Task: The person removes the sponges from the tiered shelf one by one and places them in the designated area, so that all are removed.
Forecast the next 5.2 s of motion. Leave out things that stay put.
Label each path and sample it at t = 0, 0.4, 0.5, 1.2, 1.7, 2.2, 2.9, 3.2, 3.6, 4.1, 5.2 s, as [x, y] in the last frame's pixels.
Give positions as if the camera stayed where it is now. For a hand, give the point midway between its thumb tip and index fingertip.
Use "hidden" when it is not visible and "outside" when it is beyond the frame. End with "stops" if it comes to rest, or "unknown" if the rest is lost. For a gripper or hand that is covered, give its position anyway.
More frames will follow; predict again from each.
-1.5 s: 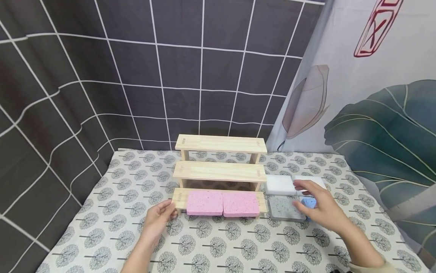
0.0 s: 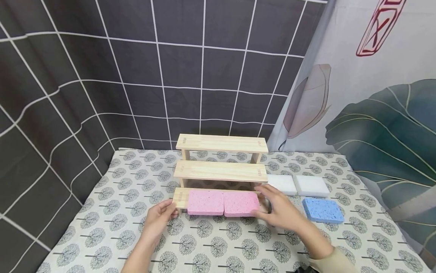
pink sponge: [242, 203] [242, 203] [242, 203] [245, 202] [255, 203] [266, 206] [282, 214] [288, 219] [292, 227] [295, 235] [294, 237]
right hand: [255, 200] [251, 201] [250, 201] [252, 204] [263, 205] [273, 209] [289, 218] [294, 223] [299, 231] [301, 239] [291, 214]

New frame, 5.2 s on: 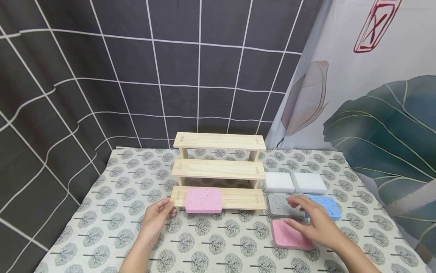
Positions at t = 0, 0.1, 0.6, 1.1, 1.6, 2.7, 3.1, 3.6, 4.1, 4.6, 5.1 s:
pink sponge: [204, 200] [204, 200] [204, 200] [204, 200] [204, 200] [204, 200] [204, 200] [207, 200] [218, 203] [234, 206] [253, 209]
right hand: [288, 211] [286, 209] [274, 202] [261, 197] [244, 195] [218, 200] [213, 201] [215, 202] [226, 205] [243, 207] [264, 209]

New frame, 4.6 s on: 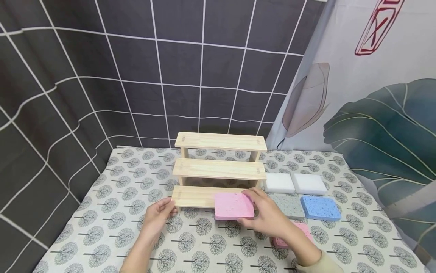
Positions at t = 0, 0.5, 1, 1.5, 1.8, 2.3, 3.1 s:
pink sponge: [234, 206] [254, 209] [271, 214] [289, 219] [297, 221] [317, 224] [333, 233]
right hand: [244, 207] [265, 210] [280, 217] [298, 222] [308, 225] [327, 227] [345, 237]

